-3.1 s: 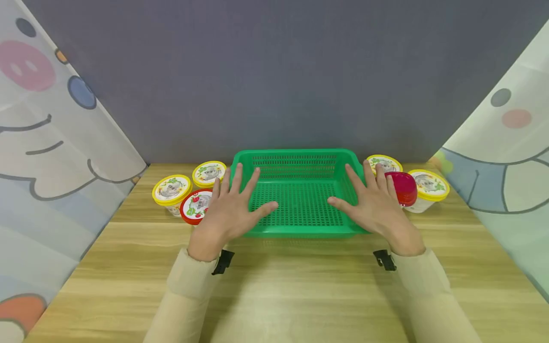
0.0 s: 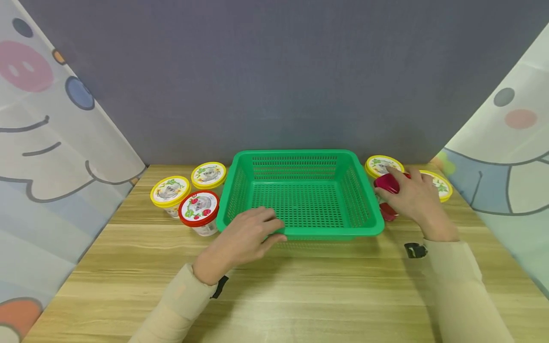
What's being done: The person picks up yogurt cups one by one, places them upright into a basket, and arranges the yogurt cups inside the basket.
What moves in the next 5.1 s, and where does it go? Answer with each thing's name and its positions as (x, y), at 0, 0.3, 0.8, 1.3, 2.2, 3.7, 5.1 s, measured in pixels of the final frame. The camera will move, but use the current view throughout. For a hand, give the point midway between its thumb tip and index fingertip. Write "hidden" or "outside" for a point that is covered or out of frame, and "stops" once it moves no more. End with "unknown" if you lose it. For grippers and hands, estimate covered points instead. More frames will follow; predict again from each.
yogurt cup with magenta lid: (395, 196) (395, 196) (395, 195) (395, 194) (399, 187) (409, 178) (363, 189)
right hand: (387, 177) (388, 179) (389, 180) (389, 178) (398, 170) (414, 161) (358, 179)

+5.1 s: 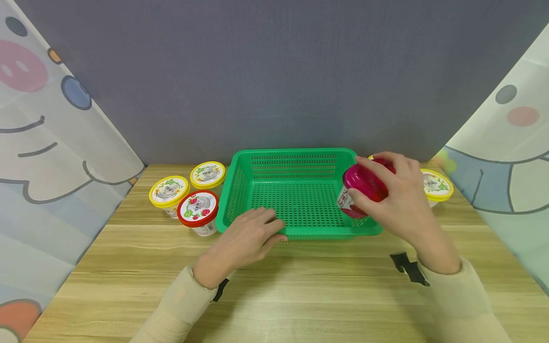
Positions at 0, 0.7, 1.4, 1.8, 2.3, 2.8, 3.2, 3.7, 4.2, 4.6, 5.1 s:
yogurt cup with magenta lid: (364, 189) (352, 198) (346, 204) (345, 206) stops
right hand: (358, 179) (344, 189) (336, 197) (334, 199) (332, 204) (332, 205) (331, 204) (334, 196) (349, 177) (359, 164) unknown

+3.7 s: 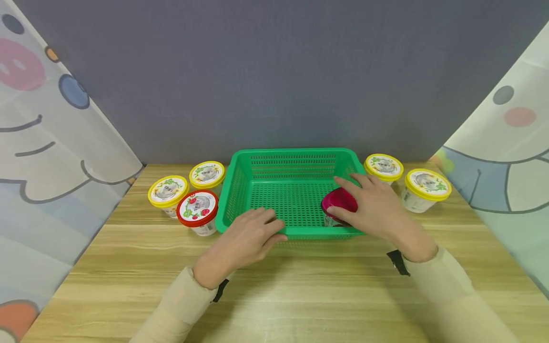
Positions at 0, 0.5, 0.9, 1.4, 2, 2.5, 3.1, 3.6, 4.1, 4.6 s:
right hand: (334, 196) (349, 176) (359, 164) unknown

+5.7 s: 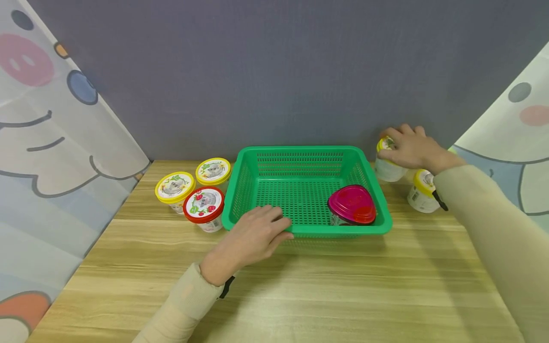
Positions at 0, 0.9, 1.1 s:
yogurt cup with yellow lid: (394, 157) (385, 146) (380, 144)
right hand: (384, 142) (375, 129) (370, 128)

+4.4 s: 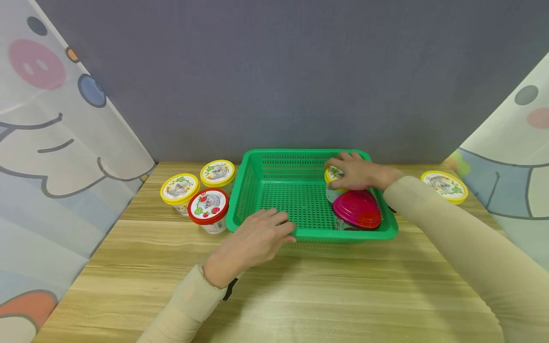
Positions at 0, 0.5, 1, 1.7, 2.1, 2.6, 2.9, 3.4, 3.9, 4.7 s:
right hand: (328, 177) (325, 177) (330, 163) (352, 159) (370, 163) (396, 167) (409, 171) (422, 177) (426, 181) (426, 181)

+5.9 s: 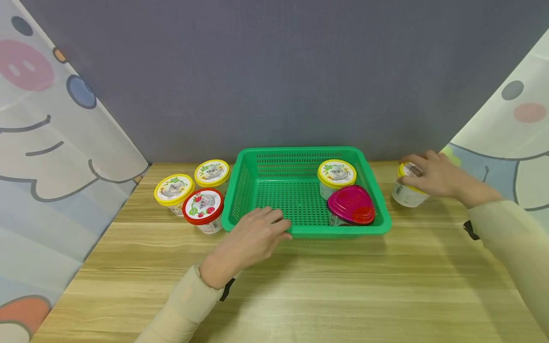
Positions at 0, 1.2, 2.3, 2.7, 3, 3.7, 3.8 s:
yogurt cup with yellow lid: (415, 183) (407, 176) (402, 171) (394, 168) (387, 166) (364, 161) (361, 161)
right hand: (405, 170) (397, 162) (389, 156) (381, 153) (373, 151) (348, 148) (346, 149)

